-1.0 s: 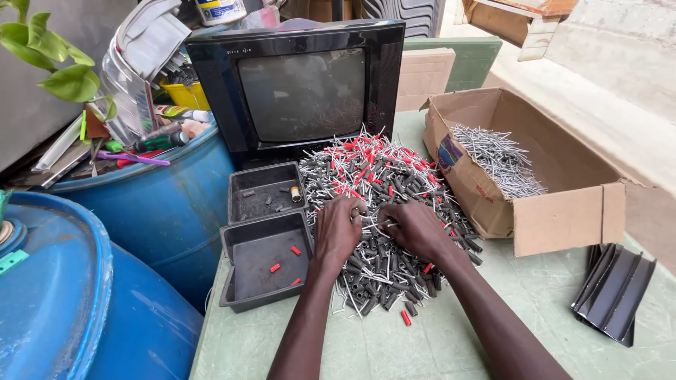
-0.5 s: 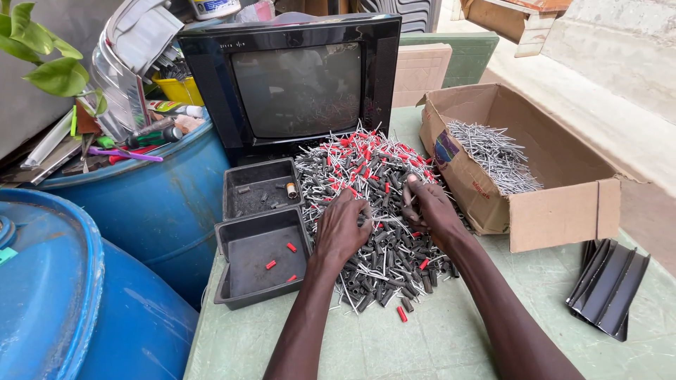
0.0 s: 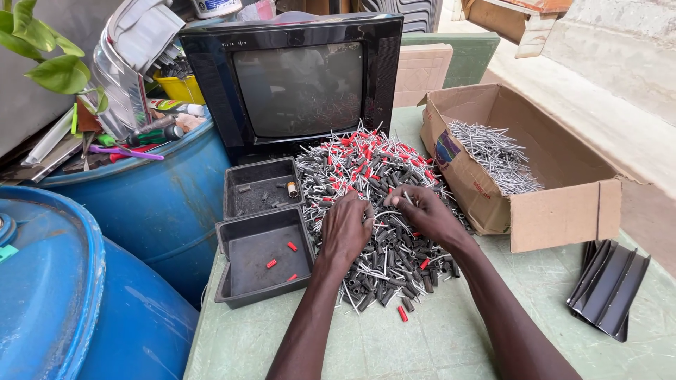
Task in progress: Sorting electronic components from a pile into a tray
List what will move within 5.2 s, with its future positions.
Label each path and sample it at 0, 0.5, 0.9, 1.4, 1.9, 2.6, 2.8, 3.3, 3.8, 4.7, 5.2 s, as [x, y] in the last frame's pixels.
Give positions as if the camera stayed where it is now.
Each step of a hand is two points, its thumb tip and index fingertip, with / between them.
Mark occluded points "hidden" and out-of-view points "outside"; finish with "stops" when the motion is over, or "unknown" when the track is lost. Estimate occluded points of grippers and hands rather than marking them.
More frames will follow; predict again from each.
small bunch of silver metal pins: hidden hidden hidden hidden hidden hidden hidden hidden [411, 196] [401, 200] [401, 227]
left hand: [369, 223]/[366, 224] [370, 226]/[372, 222] [361, 219]/[362, 223] [359, 213]/[359, 216] [362, 210]/[361, 211] [396, 208]/[400, 206] [391, 222]/[398, 216] [386, 214]/[387, 213] [374, 197]/[382, 185] [383, 225]/[394, 216] [369, 229]/[374, 227]
right hand: [391, 193]/[386, 201] [410, 177]/[397, 185] [406, 187]/[409, 207] [407, 230]/[409, 226] [406, 201]/[409, 209] [398, 182]/[397, 190] [520, 122]/[501, 135] [414, 208]/[411, 204] [410, 205]/[406, 200] [406, 194]/[396, 192] [387, 236]/[382, 232]

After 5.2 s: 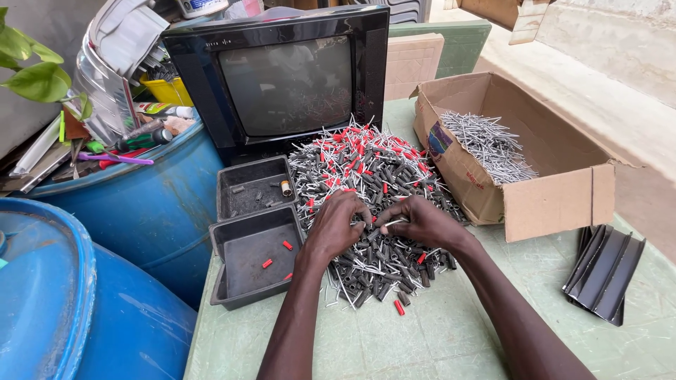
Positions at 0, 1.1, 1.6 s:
small bunch of silver metal pins: [393, 223] [387, 202] [395, 197]
left hand: [362, 226]/[367, 224] [377, 206]/[386, 186] [365, 195]/[371, 183]
right hand: [379, 233]/[374, 229] [387, 202]/[390, 211] [391, 188]/[387, 197]

